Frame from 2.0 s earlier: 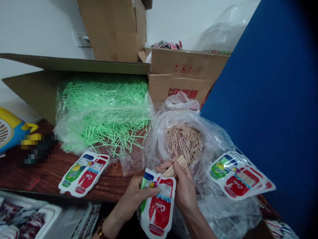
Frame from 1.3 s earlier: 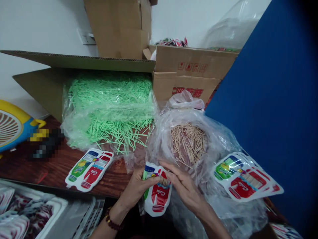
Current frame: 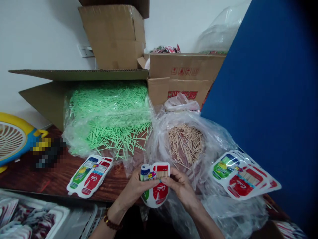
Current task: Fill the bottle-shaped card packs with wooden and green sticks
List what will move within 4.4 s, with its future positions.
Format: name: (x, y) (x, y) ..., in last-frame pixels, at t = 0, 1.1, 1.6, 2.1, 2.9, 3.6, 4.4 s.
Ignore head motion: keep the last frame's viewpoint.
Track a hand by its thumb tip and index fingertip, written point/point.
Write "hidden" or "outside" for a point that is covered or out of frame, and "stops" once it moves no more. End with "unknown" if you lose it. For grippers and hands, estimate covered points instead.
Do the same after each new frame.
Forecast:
bottle-shaped card pack: (155, 185) (175, 176) (235, 177) (227, 170) stops
left hand: (160, 181)/(158, 175) (178, 175)/(176, 170) (187, 174)/(189, 169) (119, 165)/(120, 160) (85, 170)/(83, 165) (84, 167)/(84, 166) (86, 169)/(89, 166)
right hand: (164, 178)/(162, 174) (185, 172)/(181, 167) (245, 177)/(245, 173) (195, 160)/(193, 154) (125, 133)/(126, 134) (128, 139)/(131, 138) (129, 140)/(130, 145)

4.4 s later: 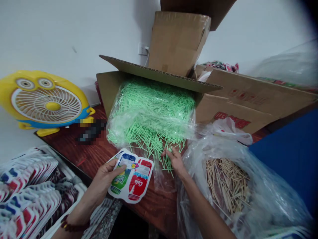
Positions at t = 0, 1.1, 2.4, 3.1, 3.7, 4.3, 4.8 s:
bottle-shaped card pack: (130, 176) (139, 196) (157, 230) (165, 230) (166, 220) (167, 211) (165, 194)
bunch of green sticks: (169, 149) (174, 154) (174, 169) (180, 170) (178, 178) (161, 188) hidden
left hand: (128, 167)/(128, 164) (135, 184)/(136, 176) (153, 198)/(151, 206) (161, 198)/(161, 209) (160, 190)/(160, 198) (161, 188)/(161, 191) (159, 181)/(161, 181)
right hand: (167, 150)/(164, 154) (171, 155)/(167, 157) (176, 161)/(175, 162) (183, 164)/(181, 165) (180, 174)/(177, 173) (169, 189)/(164, 168) (173, 186)/(166, 175)

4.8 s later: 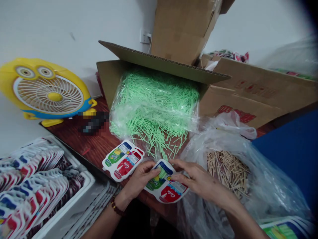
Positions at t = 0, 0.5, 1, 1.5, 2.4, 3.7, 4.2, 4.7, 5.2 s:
bottle-shaped card pack: (166, 182) (169, 184) (175, 186) (180, 188) (187, 208) (188, 215) (185, 213) stops
left hand: (161, 170)/(162, 171) (165, 178)/(167, 175) (172, 180)/(174, 178) (180, 185)/(180, 179) (192, 200)/(188, 198) (194, 206)/(189, 209) (191, 203)/(186, 206) stops
right hand: (174, 175)/(167, 164) (173, 171)/(171, 172) (176, 174)/(177, 178) (183, 175)/(183, 180) (198, 193)/(198, 197) (240, 191)/(242, 198) (231, 187)/(234, 189) (229, 184)/(225, 179) (235, 179)/(231, 176)

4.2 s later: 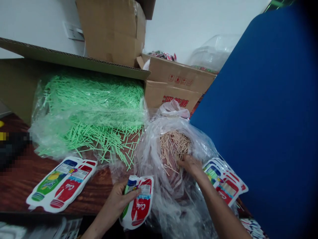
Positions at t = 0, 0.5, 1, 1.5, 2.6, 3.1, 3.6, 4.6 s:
bunch of wooden sticks: hidden hidden (180, 153) (183, 153) (179, 148) (172, 157) (177, 157) hidden
right hand: (179, 160)/(183, 160) (178, 159)/(177, 156) (179, 153)/(177, 151) (181, 152)/(178, 153) (176, 149)/(174, 148) (174, 155)/(172, 156) (179, 155)/(176, 155) (171, 173)/(166, 169)

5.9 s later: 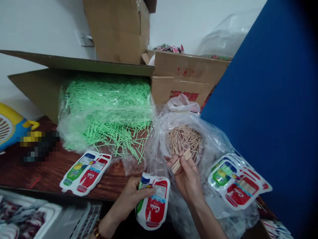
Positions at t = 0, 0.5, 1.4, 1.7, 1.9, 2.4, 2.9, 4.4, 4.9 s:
bottle-shaped card pack: (153, 201) (149, 200) (147, 186) (149, 184) (152, 183) (160, 180) (220, 176) hidden hidden
bunch of wooden sticks: (181, 161) (164, 168) (154, 178) hidden hidden hidden hidden hidden hidden
bottle-shaped card pack: (84, 173) (84, 173) (84, 173) (84, 173) (84, 173) (84, 173) (84, 173) (91, 174) (89, 175)
left hand: (156, 191)/(157, 192) (152, 190)/(152, 187) (147, 179)/(145, 176) (148, 180)/(147, 173) (153, 179)/(151, 173) (163, 176)/(162, 174) (180, 181)/(182, 183) (78, 166)/(79, 163) (78, 163)/(79, 164)
right hand: (181, 157)/(180, 156) (162, 167)/(159, 166) (150, 185)/(147, 175) (153, 181)/(152, 172) (157, 181)/(155, 173) (166, 178)/(164, 170) (239, 173)/(236, 172) (124, 139)/(126, 137) (130, 136)/(128, 138)

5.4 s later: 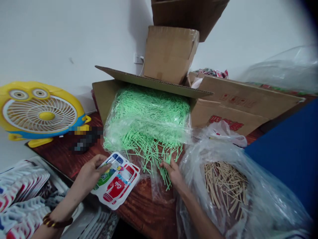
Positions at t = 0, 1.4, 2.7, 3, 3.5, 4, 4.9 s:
bottle-shaped card pack: (115, 181) (152, 226) (166, 223) (164, 216) (166, 209) (164, 204) (172, 198)
bunch of green sticks: (167, 160) (171, 159) (171, 188) (167, 193) (164, 194) hidden hidden
left hand: (114, 164)/(109, 164) (148, 206)/(145, 210) (159, 201)/(160, 206) (162, 197)/(163, 201) (160, 191)/(162, 197) (161, 185)/(162, 194) (166, 192)/(164, 192)
right hand: (164, 161)/(163, 162) (167, 159)/(167, 164) (178, 183)/(171, 172) (171, 183)/(162, 177) (176, 172)/(173, 159) (173, 188)/(165, 182) (173, 176)/(170, 180)

